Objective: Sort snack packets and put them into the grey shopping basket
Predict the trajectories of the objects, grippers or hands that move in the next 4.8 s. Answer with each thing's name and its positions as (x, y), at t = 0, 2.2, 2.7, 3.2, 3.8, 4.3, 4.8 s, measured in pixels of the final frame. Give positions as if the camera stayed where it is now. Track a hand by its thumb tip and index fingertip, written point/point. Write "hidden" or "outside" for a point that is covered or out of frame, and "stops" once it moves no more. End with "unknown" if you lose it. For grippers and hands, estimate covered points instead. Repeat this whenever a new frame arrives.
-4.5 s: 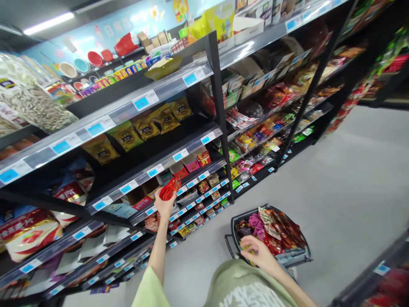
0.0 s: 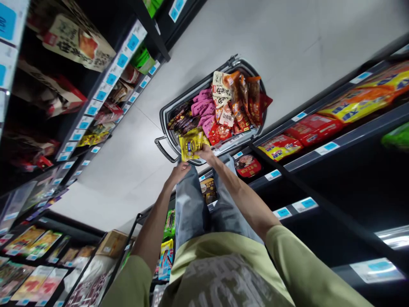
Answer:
yellow snack bag: (192, 145) hidden hidden outside outside outside outside

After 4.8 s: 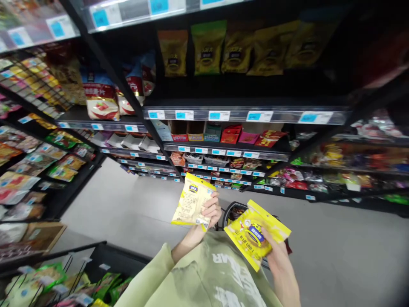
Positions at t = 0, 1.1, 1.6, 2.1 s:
yellow snack bag: (194, 201) hidden hidden (219, 235)

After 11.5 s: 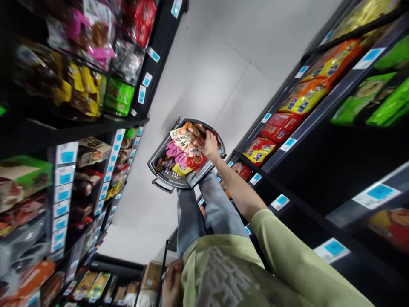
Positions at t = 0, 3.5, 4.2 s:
orange snack packets: (199, 138) outside hidden
left hand: (178, 267)/(185, 261) outside unknown
right hand: (200, 145)/(206, 131) outside unknown

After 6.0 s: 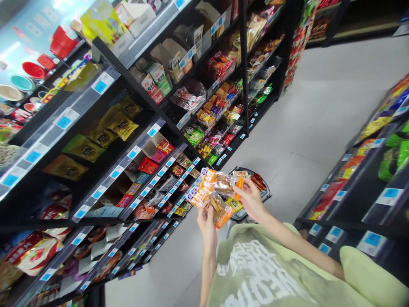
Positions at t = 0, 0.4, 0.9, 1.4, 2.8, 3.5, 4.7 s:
orange snack packets: (213, 195) (209, 196) (210, 194) (211, 198) (213, 200) (213, 198) (178, 256)
left hand: (212, 206)/(209, 201) (210, 206)/(205, 200) (208, 206)/(195, 199) (212, 205)/(191, 197) (207, 207)/(199, 199) (214, 205)/(211, 195) (150, 246)/(153, 230)
right hand: (235, 187)/(239, 183) (222, 205)/(223, 195) (224, 202)/(226, 193) (222, 206)/(218, 197) (222, 210)/(219, 190) (220, 212)/(216, 197) (183, 254)/(184, 243)

